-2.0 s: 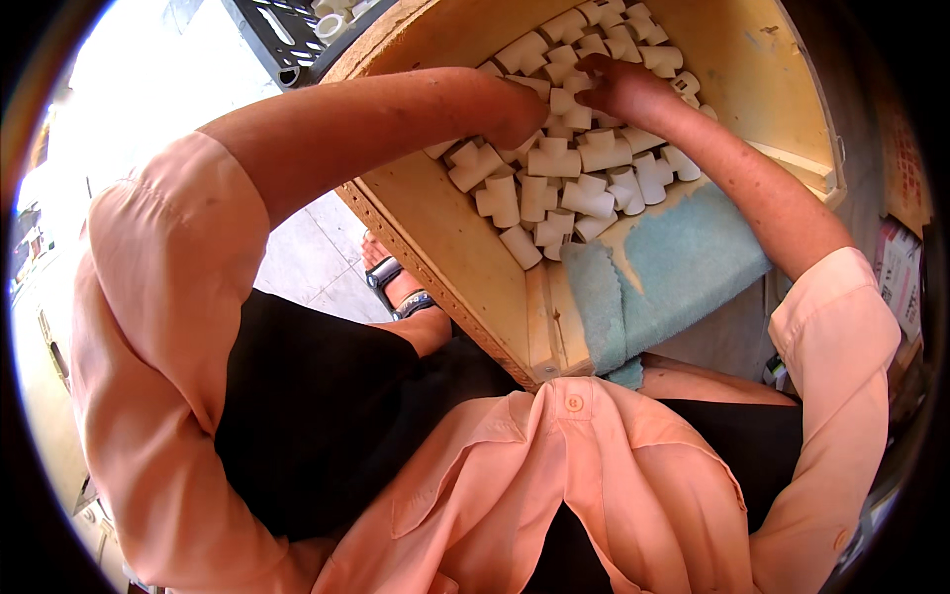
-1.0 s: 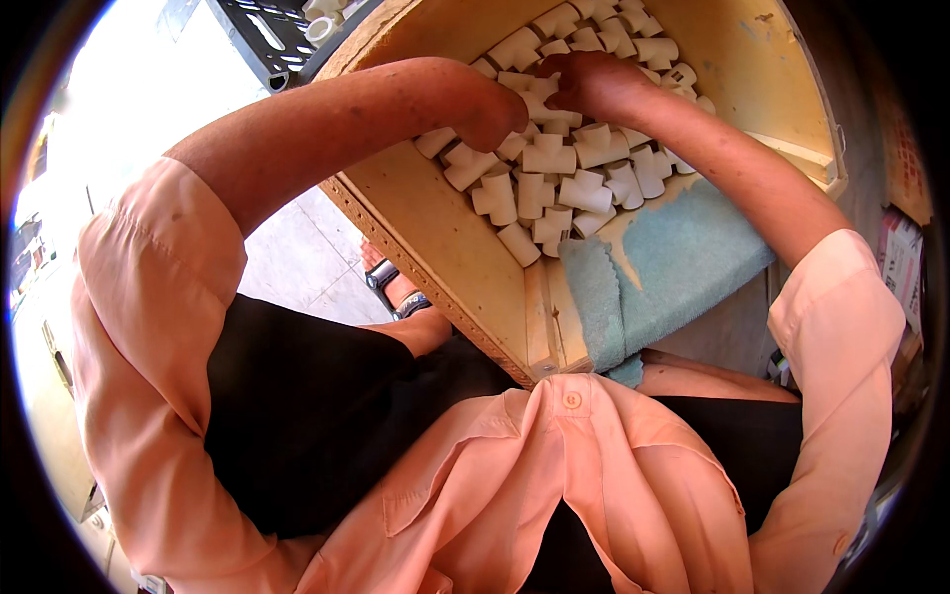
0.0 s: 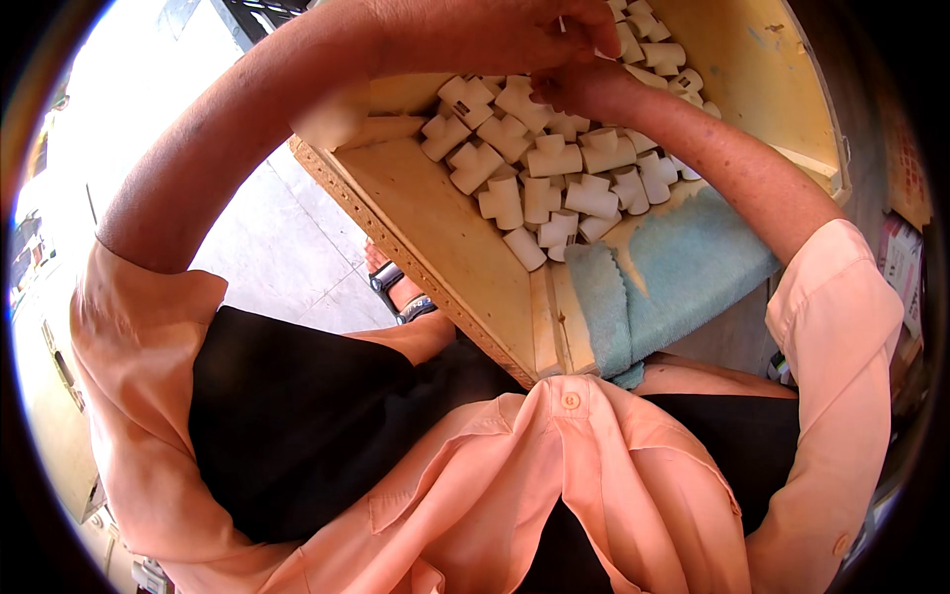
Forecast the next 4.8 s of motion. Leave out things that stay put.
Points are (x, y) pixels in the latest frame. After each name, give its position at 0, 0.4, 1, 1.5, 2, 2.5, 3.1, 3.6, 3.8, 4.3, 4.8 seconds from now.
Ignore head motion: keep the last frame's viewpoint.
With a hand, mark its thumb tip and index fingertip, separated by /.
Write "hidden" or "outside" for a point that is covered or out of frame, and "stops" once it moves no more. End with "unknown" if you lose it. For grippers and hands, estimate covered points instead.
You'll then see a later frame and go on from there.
white plastic tee pipe fitting: hidden hidden hidden hidden hidden hidden (566, 93) (580, 109) (589, 108) (579, 113) (578, 117)
left hand: (603, 58)/(616, 59) outside outside outside outside outside (553, 45)/(573, 20) (565, 47)/(567, 23) (577, 47)/(571, 23) (580, 54)/(573, 30) (576, 55)/(573, 32)
right hand: (538, 94)/(545, 92) (544, 86)/(552, 93) (563, 79)/(566, 87) (556, 87)/(563, 96) (576, 68)/(569, 74) (565, 35)/(555, 48) (632, 32)/(573, 46) (600, 89)/(582, 82) (594, 100)/(596, 88) (593, 111)/(595, 85) (582, 109)/(586, 91)

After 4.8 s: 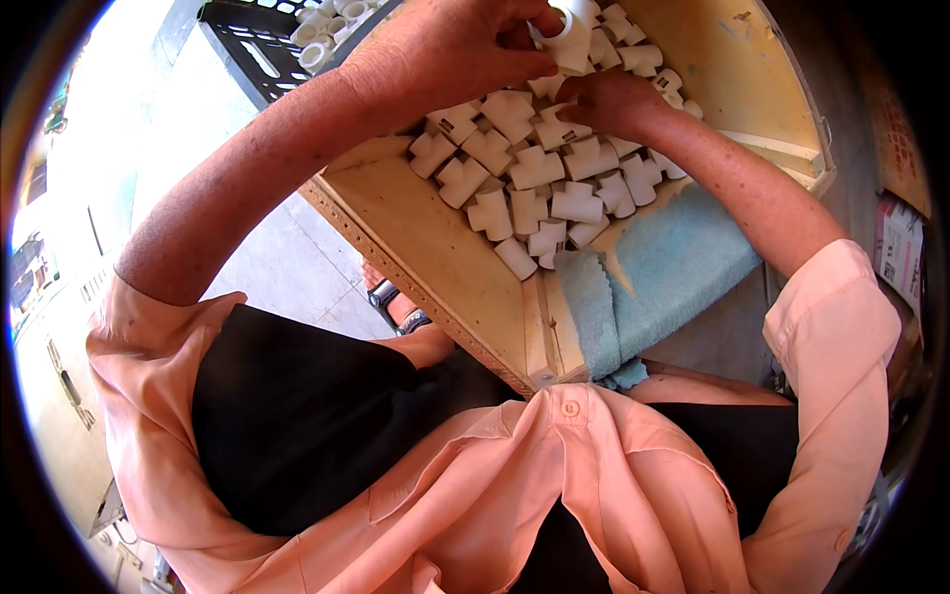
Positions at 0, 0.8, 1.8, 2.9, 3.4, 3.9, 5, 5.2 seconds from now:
white plastic tee pipe fitting: (570, 33) (537, 75) hidden hidden hidden hidden hidden hidden
left hand: (543, 66)/(540, 44) (510, 83)/(528, 62) (502, 44)/(539, 16) unknown
right hand: (564, 119)/(567, 101) (543, 31)/(527, 51) (508, 66)/(502, 52) (490, 90)/(493, 63) (499, 90)/(515, 73) (502, 92)/(518, 90) (569, 114)/(560, 101) (563, 120)/(557, 110)

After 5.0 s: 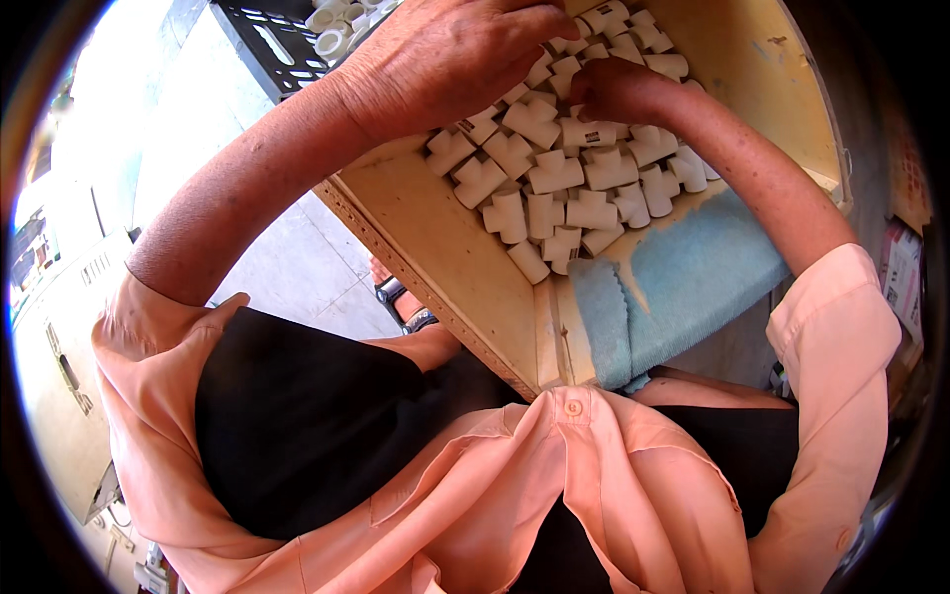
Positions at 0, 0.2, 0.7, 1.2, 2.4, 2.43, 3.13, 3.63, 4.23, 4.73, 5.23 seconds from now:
white plastic tee pipe fitting: hidden hidden hidden hidden hidden hidden outside (639, 13) (609, 65) (556, 90) (557, 83)
white plastic tee pipe fitting: hidden hidden hidden hidden hidden hidden outside (575, 51) (535, 132) (501, 182) (504, 182)
left hand: (529, 52)/(574, 29) (527, 53)/(571, 30) (543, 6)/outside outside outside outside outside outside (534, 91)/(552, 96) (497, 153)/(508, 151) (496, 153)/(512, 150)
right hand: (590, 118)/(581, 105) (584, 124)/(578, 114) (586, 94)/(586, 93) (652, 137)/(648, 125) (647, 127)/(644, 122) (646, 126)/(644, 122) (641, 94)/(636, 86) (674, 8)/outside (610, 77)/(610, 65) (561, 95)/(562, 72) (566, 84)/(566, 67)

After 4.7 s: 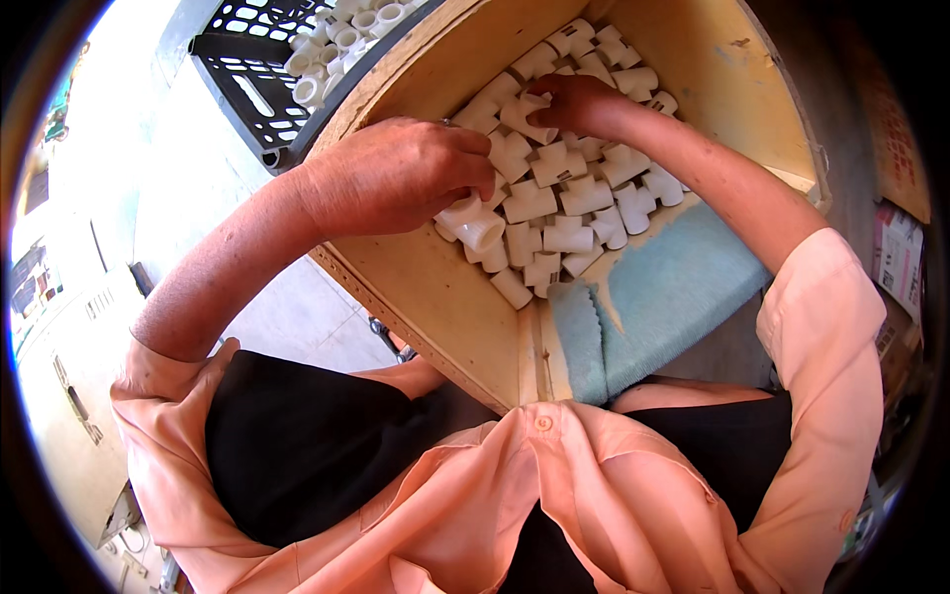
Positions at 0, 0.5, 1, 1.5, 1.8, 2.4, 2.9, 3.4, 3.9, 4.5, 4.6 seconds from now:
white plastic tee pipe fitting: (472, 220) (475, 219) (479, 214) (496, 169) (503, 153) (525, 70) (526, 74) (512, 79) stops
left hand: (466, 193)/(477, 189) (466, 192)/(482, 187) (471, 188)/(485, 184) (471, 145)/(481, 138) (479, 135)/(483, 124) (466, 259)/(479, 222) (464, 258)/(476, 223) (463, 257)/(474, 227) (469, 255)/(479, 224) outside outside
right hand: (534, 122)/(536, 96) (539, 110)/(539, 91) (544, 121)/(533, 89) (522, 123)/(532, 134) (515, 142)/(516, 139) (548, 63)/(538, 46) (546, 67)/(539, 53) (531, 69)/(531, 63) (536, 70)/(529, 59) (608, 125)/(601, 108) (620, 129)/(613, 112)

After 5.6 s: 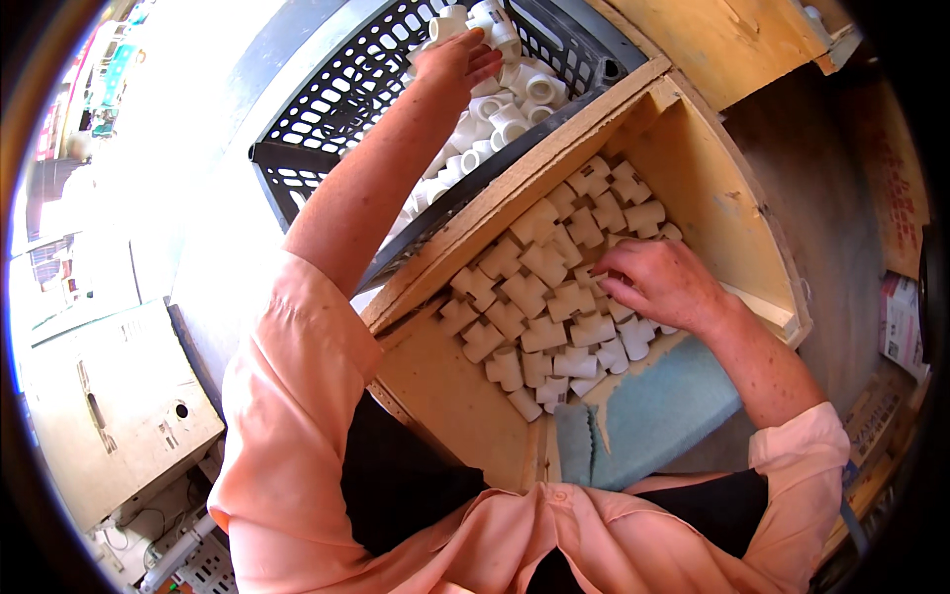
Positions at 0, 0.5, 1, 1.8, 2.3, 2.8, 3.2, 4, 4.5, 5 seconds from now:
white plastic tee pipe fitting: hidden (488, 50) (607, 300) (602, 255) (598, 266) (596, 258) (598, 253) (592, 270) stops
white plastic tee pipe fitting: (450, 27) (464, 31) (575, 337) (524, 389) (516, 385) (514, 389) (514, 388) (512, 390) (514, 393) (523, 373)
left hand: (478, 30)/(480, 35) (427, 40)/(445, 41) (532, 282)/(545, 265) (513, 369)/(518, 359) (506, 368)/(512, 356) (505, 370)/(509, 362) (504, 371)/(508, 361) (502, 374)/(506, 364) (504, 374)/(508, 365) (512, 356)/(511, 345)
right hand: (612, 284)/(610, 273) (609, 240)/(606, 225) (599, 241)/(550, 209) (604, 253)/(585, 228) (606, 263)/(584, 240) (601, 256)/(581, 233) (607, 240)/(639, 248) (595, 260)/(609, 259) (599, 251)/(621, 256) (611, 243)/(625, 236)

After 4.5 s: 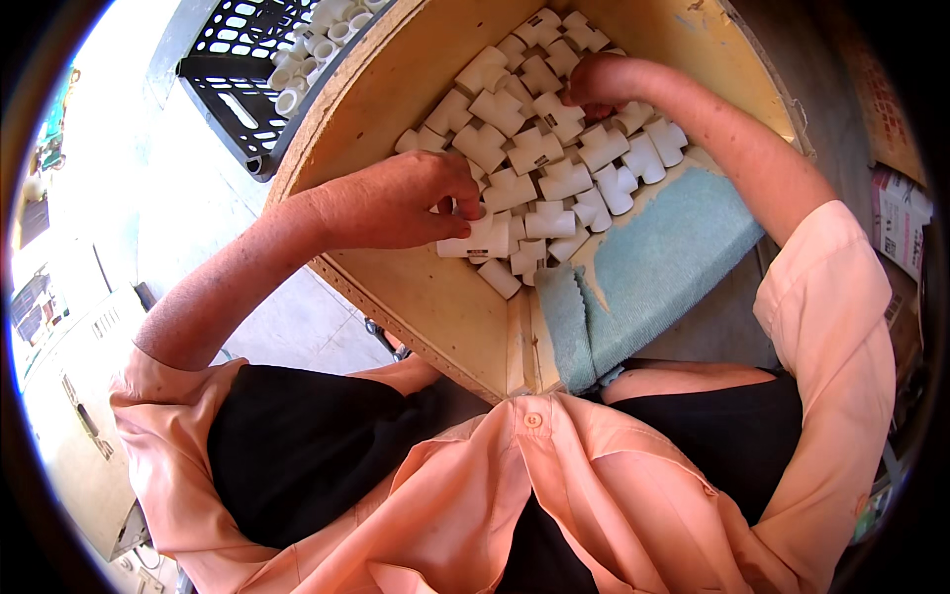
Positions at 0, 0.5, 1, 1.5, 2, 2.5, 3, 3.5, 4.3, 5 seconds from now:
white plastic tee pipe fitting: (475, 238) (482, 210) (489, 175) (554, 60) (538, 72) stops
left hand: (462, 225)/(467, 216) (469, 202)/(467, 191) (480, 173)/(474, 158) (476, 162)/(483, 104) (475, 189)/(488, 139) (476, 191)/(490, 151) (450, 21)/(474, 28) outside outside outside
right hand: (560, 104)/(586, 110) (572, 91)/(588, 86) (516, 186)/(499, 152) (560, 68)/(564, 50) (543, 66)/(550, 57) (537, 70)/(540, 66) (573, 47)/(573, 38) (625, 86)/(620, 75) (617, 87)/(611, 80) (609, 67)/(604, 64)

